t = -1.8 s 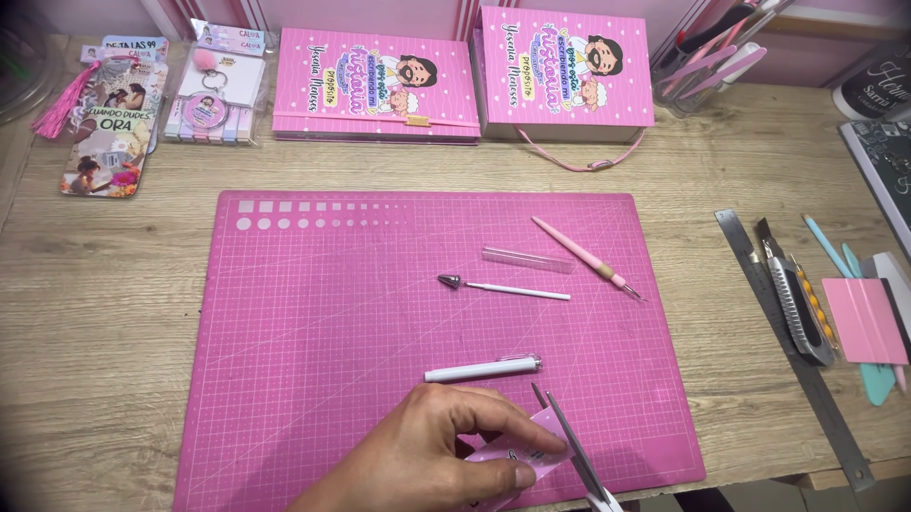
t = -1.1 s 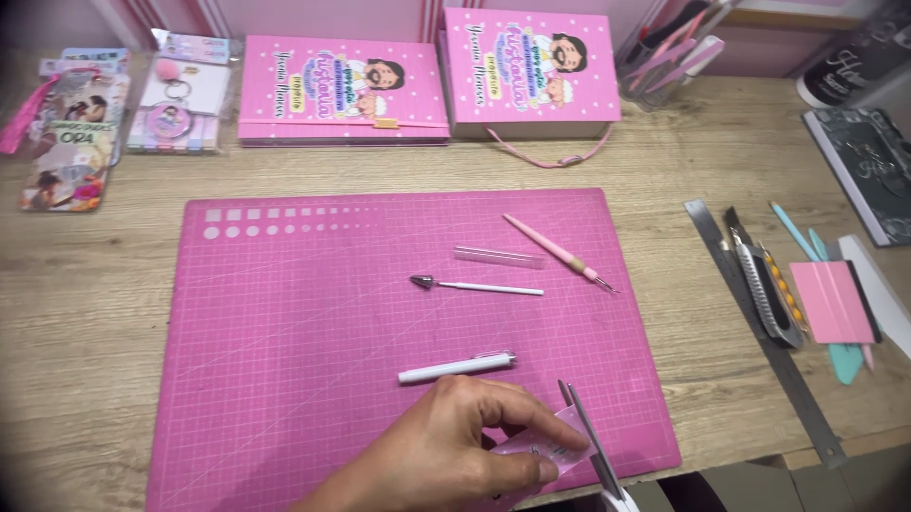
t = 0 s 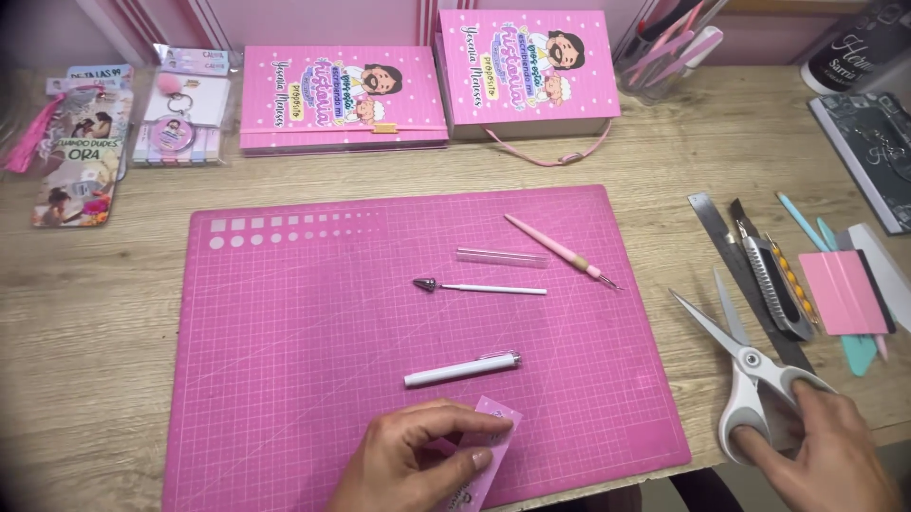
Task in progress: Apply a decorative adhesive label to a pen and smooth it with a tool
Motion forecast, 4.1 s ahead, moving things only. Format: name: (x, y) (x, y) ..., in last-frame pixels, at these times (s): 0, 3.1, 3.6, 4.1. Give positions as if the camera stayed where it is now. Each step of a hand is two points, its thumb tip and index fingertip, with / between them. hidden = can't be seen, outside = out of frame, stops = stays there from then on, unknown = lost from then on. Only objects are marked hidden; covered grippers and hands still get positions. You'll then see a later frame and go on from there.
white and grey scissors: (752, 361) (661, 466) (747, 345) (727, 342)
pink printed name label: (478, 455) (549, 450) (434, 450) (480, 443)
left hand: (491, 456)/(508, 426) (570, 469)/(592, 448) (440, 452)/(447, 407) (457, 426)/(444, 404)
right hand: (743, 434)/(789, 386) (661, 508)/(658, 474) (770, 413)/(787, 374) (517, 458)/(513, 418)

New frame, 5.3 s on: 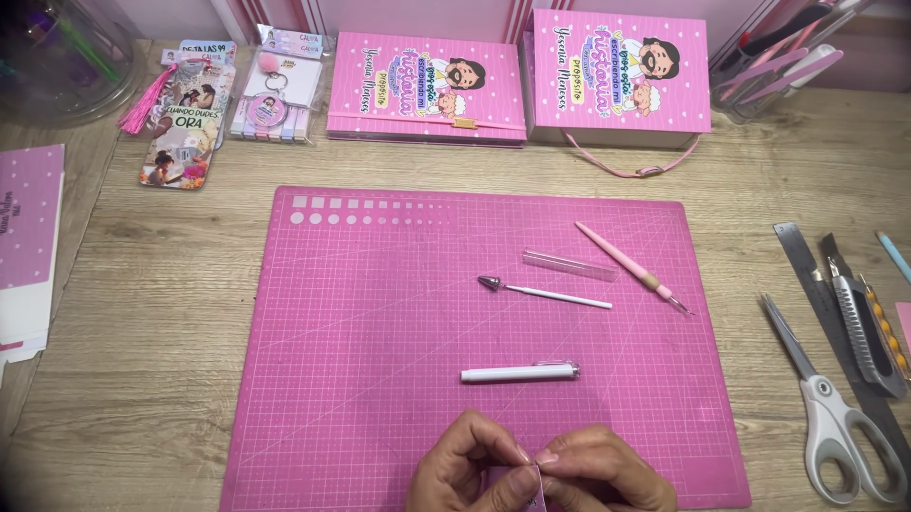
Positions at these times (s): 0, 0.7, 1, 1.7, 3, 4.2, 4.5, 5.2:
pink printed name label: (538, 488) (540, 488) (540, 488) (540, 489) (542, 490) (552, 502) (540, 501) (507, 497)
left hand: (536, 469)/(518, 463) (537, 469)/(517, 460) (538, 469)/(519, 461) (538, 469)/(519, 461) (541, 470)/(521, 462) (551, 499)/(536, 479) (550, 508)/(534, 487) (442, 510)/(472, 510)
right hand: (535, 487)/(543, 463) (533, 484)/(542, 465) (534, 485)/(543, 466) (534, 486)/(542, 466) (540, 490)/(544, 468) (556, 490)/(560, 493) (551, 494)/(557, 504) (610, 457)/(632, 465)

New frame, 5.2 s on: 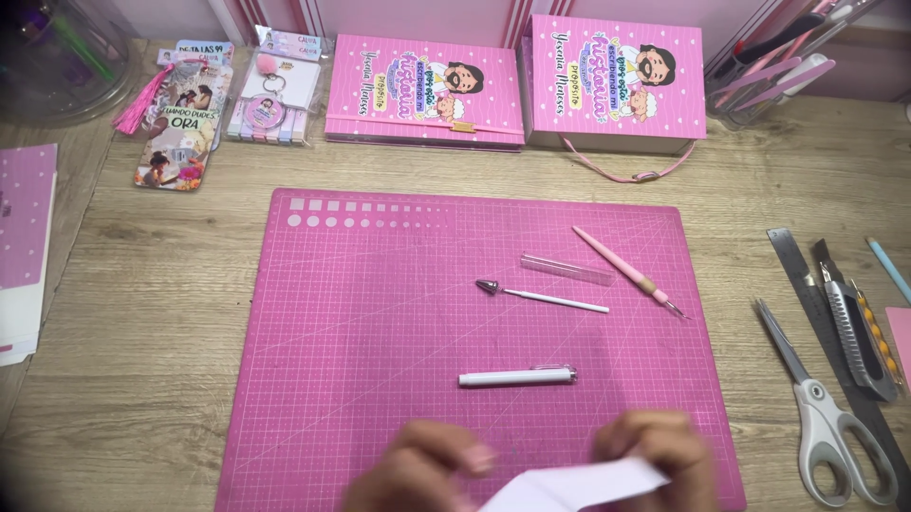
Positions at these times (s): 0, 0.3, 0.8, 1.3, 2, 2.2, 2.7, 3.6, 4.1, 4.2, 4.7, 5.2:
pink printed name label: (505, 501) hidden hidden hidden (526, 419) (531, 435) (527, 423) (522, 410) stops
white label backing paper: (595, 484) (766, 370) (741, 406) stops
left hand: outside outside/(350, 509) (488, 482)/(478, 484) (555, 463)/(554, 494) (479, 417)/(432, 365) (462, 448)/(427, 390) (475, 430)/(431, 393) (475, 416)/(430, 383) (475, 415)/(430, 383) (475, 415)/(430, 383) (475, 420)/(435, 382) (474, 421)/(463, 398)
right hand: (607, 460)/(628, 468) (808, 371)/(821, 374) (795, 378)/(783, 362) (588, 481)/(594, 503) (580, 423)/(587, 434) (590, 436)/(596, 438) (581, 429)/(626, 379) (572, 402)/(616, 386) (574, 408)/(618, 390) stops

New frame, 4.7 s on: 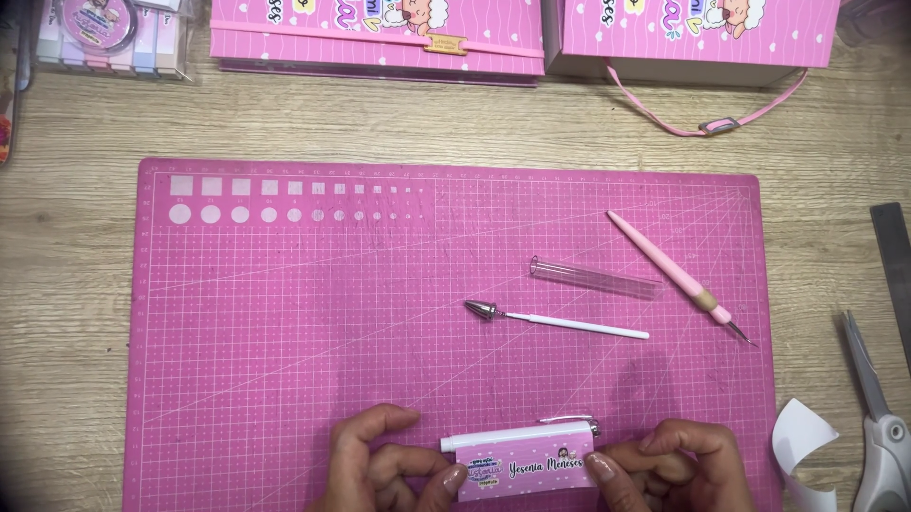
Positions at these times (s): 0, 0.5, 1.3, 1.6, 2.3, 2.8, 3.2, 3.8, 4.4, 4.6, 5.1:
pink printed name label: (527, 466) (524, 467) (523, 467) (523, 467) (523, 464) (524, 467) (524, 467) (524, 461) (524, 487) (546, 508) outside
white pen barrel with clip: (518, 434) (519, 433) (518, 433) (518, 434) (518, 434) (517, 435) (517, 436) (524, 438) (525, 473) (542, 511) outside
left hand: (463, 474)/(411, 425) (463, 475)/(449, 436) (456, 468)/(450, 438) (455, 466)/(452, 440) (455, 464)/(451, 440) (450, 457)/(451, 443) (454, 447)/(454, 447) (457, 452)/(450, 460) (453, 467)/(448, 465) (450, 487)/(450, 470) outside
right hand: (593, 460)/(653, 450) (590, 461)/(646, 452) (589, 461)/(643, 454) (588, 461)/(643, 454) (591, 459)/(638, 449) (590, 458)/(635, 449) (590, 458)/(635, 448) outside/(491, 427) (609, 466)/(583, 434) (627, 471)/(602, 440) (660, 492)/(595, 459)

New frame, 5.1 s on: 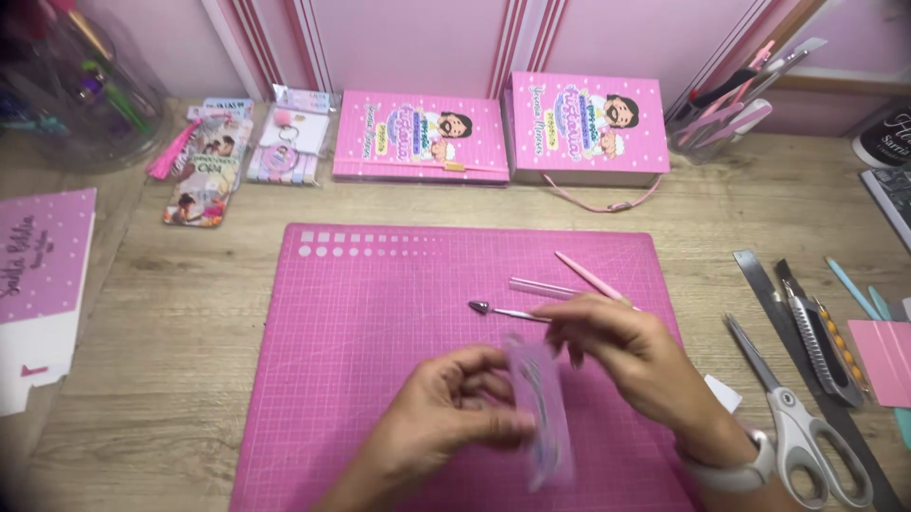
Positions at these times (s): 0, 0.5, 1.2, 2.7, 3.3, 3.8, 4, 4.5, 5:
pink printed name label: (541, 412) (508, 356) (521, 364) (538, 370) (545, 374) (540, 378) (537, 378) (542, 382) (538, 394)
white pen barrel with clip: (530, 410) (511, 368) (520, 378) (540, 381) (544, 385) (540, 389) (537, 389) (543, 395) (538, 401)
left hand: (531, 427)/(533, 373) (517, 371)/(495, 363) (492, 376)/(469, 314) (502, 386)/(505, 358) (520, 402)/(515, 366) (530, 393)/(516, 373) (506, 393)/(509, 374) (507, 417)/(500, 374) (522, 436)/(508, 384)
right hand: (566, 329)/(533, 316) (532, 374)/(540, 370) (560, 378)/(536, 371) (582, 374)/(566, 377) (577, 382)/(573, 382) (553, 390)/(568, 388) (569, 391)/(567, 392) (584, 390)/(569, 383) (573, 398)/(562, 390)

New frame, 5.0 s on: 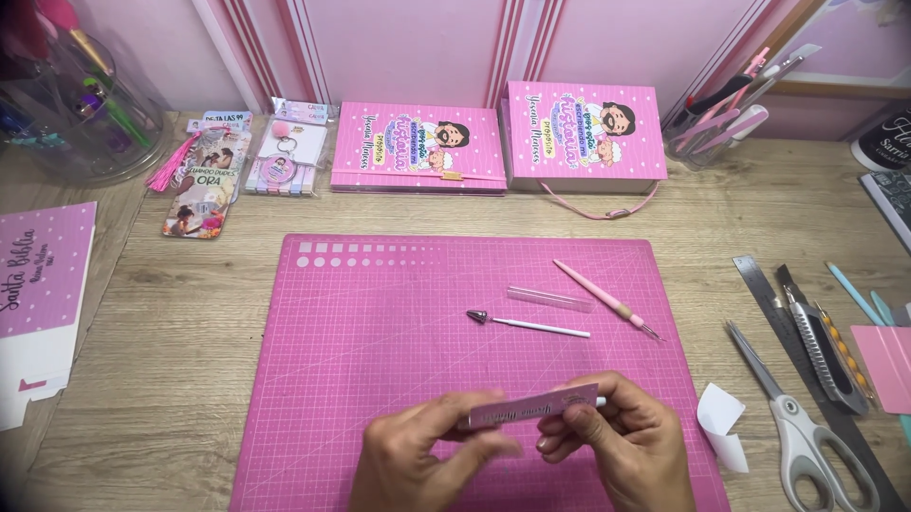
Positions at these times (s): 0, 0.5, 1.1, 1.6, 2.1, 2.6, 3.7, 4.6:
pink printed name label: (534, 407) (538, 402) (539, 407) (540, 400) (546, 403) (540, 412) (541, 414) (542, 466)
white pen barrel with clip: (534, 414) (538, 408) (539, 411) (540, 406) (546, 408) (538, 416) (539, 419) (542, 468)
left hand: (518, 450)/(503, 397) (516, 417)/(512, 401) (518, 424)/(510, 402) (507, 427)/(489, 390) (501, 427)/(486, 401) (518, 432)/(503, 412) (522, 427)/(510, 410) (535, 487)/(523, 452)
right hand: (570, 410)/(559, 401) (535, 416)/(564, 395) (530, 421)/(565, 398) (580, 400)/(569, 391) (581, 406)/(573, 392) (558, 422)/(565, 396) (548, 421)/(563, 406) (541, 483)/(543, 446)

